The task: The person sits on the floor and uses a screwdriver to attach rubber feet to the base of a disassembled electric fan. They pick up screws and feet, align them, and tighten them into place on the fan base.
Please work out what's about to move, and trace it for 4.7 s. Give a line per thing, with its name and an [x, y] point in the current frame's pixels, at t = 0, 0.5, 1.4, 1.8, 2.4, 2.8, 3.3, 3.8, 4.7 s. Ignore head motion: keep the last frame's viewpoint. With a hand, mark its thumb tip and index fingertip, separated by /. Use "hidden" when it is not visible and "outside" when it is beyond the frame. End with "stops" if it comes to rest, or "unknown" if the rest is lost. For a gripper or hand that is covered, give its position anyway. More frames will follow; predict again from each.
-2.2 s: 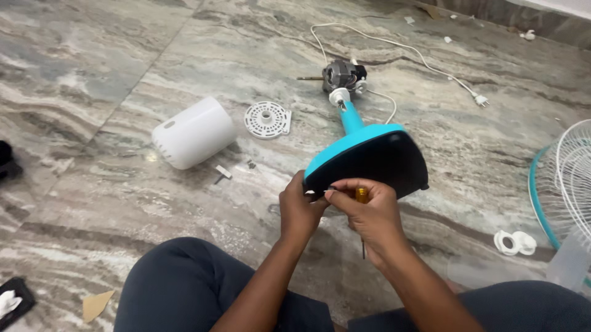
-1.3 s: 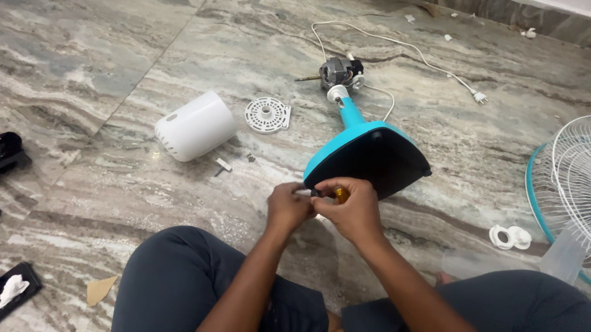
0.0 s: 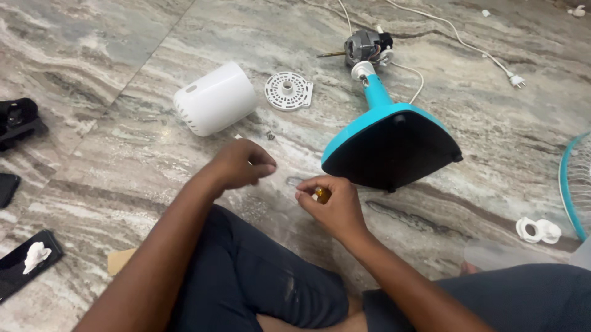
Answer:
yellow-handled screwdriver: [321, 196] [287, 174] [286, 169] [283, 162] [282, 163] [282, 162] [283, 164] [279, 193] [456, 146]
black rubber foot: [281, 169] [256, 156] [251, 161] [251, 160] [251, 159] [251, 159] [250, 159] [250, 161] [252, 166]
left hand: [271, 171]/[270, 168] [252, 164]/[254, 150] [248, 167]/[248, 156] [250, 164]/[250, 157] [248, 167]/[250, 157] [249, 168]/[250, 157] [251, 170]/[249, 150] [269, 150]/[266, 141] [356, 152]/[343, 129]
right hand: [298, 195]/[299, 189] [271, 172]/[273, 168] [275, 167]/[278, 163] [272, 163]/[274, 158] [273, 163]/[275, 159] [271, 164]/[274, 158] [275, 167]/[276, 160] [274, 198]/[275, 184] [470, 132]/[468, 132]

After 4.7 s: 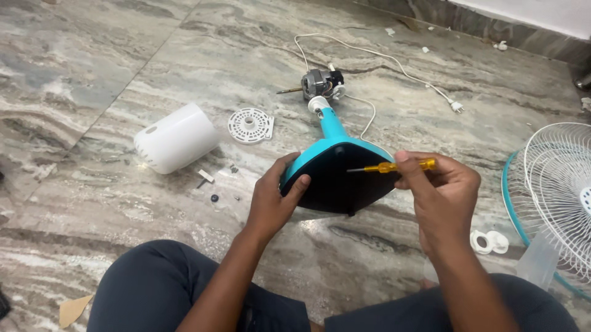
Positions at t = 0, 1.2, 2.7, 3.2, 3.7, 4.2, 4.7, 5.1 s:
yellow-handled screwdriver: [390, 167] [362, 185] [359, 185] [361, 180] [361, 181] [362, 182] [364, 184] [368, 182]
left hand: [309, 176]/[299, 156] [333, 152]/[326, 137] [331, 153]/[329, 137] [333, 153]/[331, 136] [333, 152]/[330, 135] [334, 155]/[329, 138] stops
right hand: [399, 154]/[399, 154] [363, 193]/[371, 188] [353, 193]/[363, 181] [359, 193]/[358, 184] [365, 188]/[381, 168] [367, 203]/[361, 188] [371, 193]/[386, 174] [369, 194]/[388, 179]

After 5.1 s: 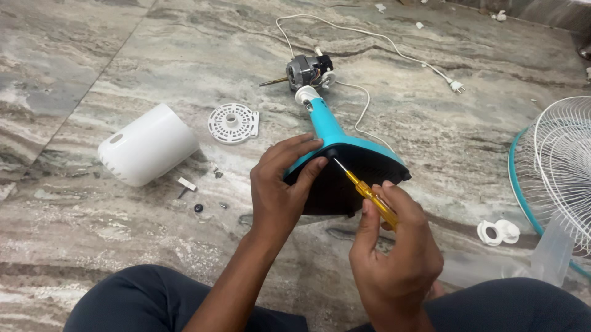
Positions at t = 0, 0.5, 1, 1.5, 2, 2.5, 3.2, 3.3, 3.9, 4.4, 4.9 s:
right hand: [367, 205]/[389, 188] [358, 208]/[370, 184] [357, 205]/[376, 184] [357, 204]/[370, 190] [355, 205]/[368, 187] [364, 205]/[370, 190] [342, 207]/[351, 192] [355, 212]/[364, 188] [360, 207]/[361, 195] [355, 216]/[366, 187] [358, 208]/[366, 192]

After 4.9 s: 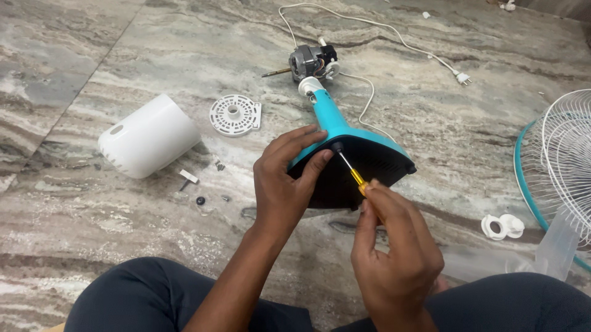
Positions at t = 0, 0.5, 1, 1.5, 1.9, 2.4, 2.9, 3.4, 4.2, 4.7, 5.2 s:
yellow-handled screwdriver: [364, 187] [366, 188] [408, 160] [383, 157] [384, 158] [382, 163] [408, 181] [347, 214] [340, 216] [327, 225] [315, 237]
black rubber foot: [338, 147] [338, 147] [337, 151] [338, 153] [337, 166] [335, 181] [334, 197] [313, 205] [310, 205] [300, 211] [249, 197]
left hand: [329, 152]/[322, 132] [331, 156]/[319, 133] [330, 160]/[330, 140] [334, 158]/[339, 146] [329, 162]/[340, 150] [333, 169]/[345, 155] [322, 201]/[339, 187] [309, 212]/[315, 196] [307, 206]/[311, 194] [301, 210]/[309, 205] [289, 221]/[291, 207]
right hand: [364, 206]/[372, 189] [367, 205]/[370, 194] [407, 178]/[406, 157] [383, 179]/[370, 169] [385, 179]/[373, 169] [376, 180]/[376, 164] [393, 185]/[382, 197] [315, 212]/[321, 199] [315, 210]/[314, 199] [300, 214]/[308, 209] [287, 227]/[287, 219]

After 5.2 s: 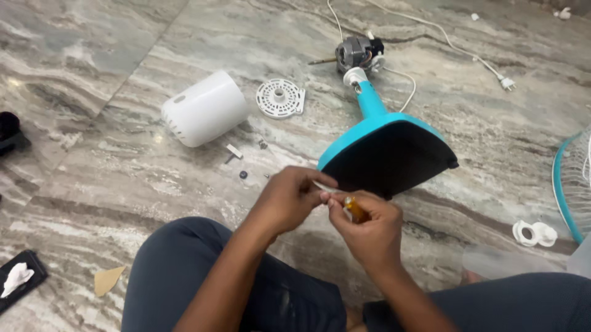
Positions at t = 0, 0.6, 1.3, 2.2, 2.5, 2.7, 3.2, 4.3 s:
yellow-handled screwdriver: [356, 211] [324, 204] [275, 163] [274, 161] [270, 163] [270, 162] [271, 162] [266, 178]
black rubber foot: [292, 172] [244, 156] hidden hidden hidden hidden hidden hidden
small metal screw: hidden [300, 201] hidden hidden hidden hidden [264, 165] hidden
left hand: [328, 196]/[330, 185] [245, 166]/[245, 152] [235, 166]/[234, 158] [246, 170]/[239, 162] [245, 170]/[241, 163] [245, 171]/[242, 163] [241, 177]/[244, 160] [248, 171]/[243, 158]
right hand: [330, 200]/[330, 193] [301, 204]/[305, 199] [269, 167]/[272, 158] [269, 164]/[272, 161] [266, 168]/[268, 163] [268, 168]/[268, 164] [263, 173]/[268, 162] [256, 183]/[261, 174]

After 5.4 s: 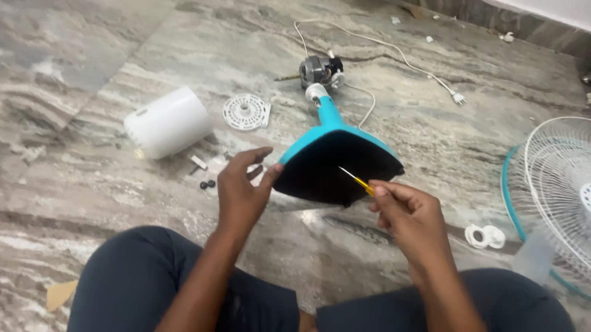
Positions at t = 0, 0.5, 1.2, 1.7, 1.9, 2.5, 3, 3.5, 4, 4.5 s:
turquoise fan stand with black base and motor: [337, 150] [333, 144] [328, 145] [323, 145] [323, 144] [325, 143] [326, 143] [331, 118] [322, 81] [335, 82]
yellow-handled screwdriver: [369, 189] [370, 211] [341, 234] [340, 231] [340, 230] [343, 230] [342, 228] [337, 217] [339, 177] [336, 184]
left hand: [280, 161]/[269, 145] [285, 177]/[279, 147] [279, 172]/[258, 149] [319, 191]/[304, 191] [324, 195]/[320, 196] [324, 192]/[321, 194] [324, 193]/[312, 189] [310, 169]/[299, 165] [302, 154]/[289, 136] [308, 150]/[296, 135]
right hand: [377, 191]/[371, 186] [374, 224]/[374, 215] [338, 245]/[349, 247] [333, 238]/[344, 239] [334, 238]/[345, 241] [337, 237]/[346, 239] [336, 234]/[346, 236] [335, 226]/[340, 224] [339, 181]/[346, 173] [329, 185]/[339, 180]

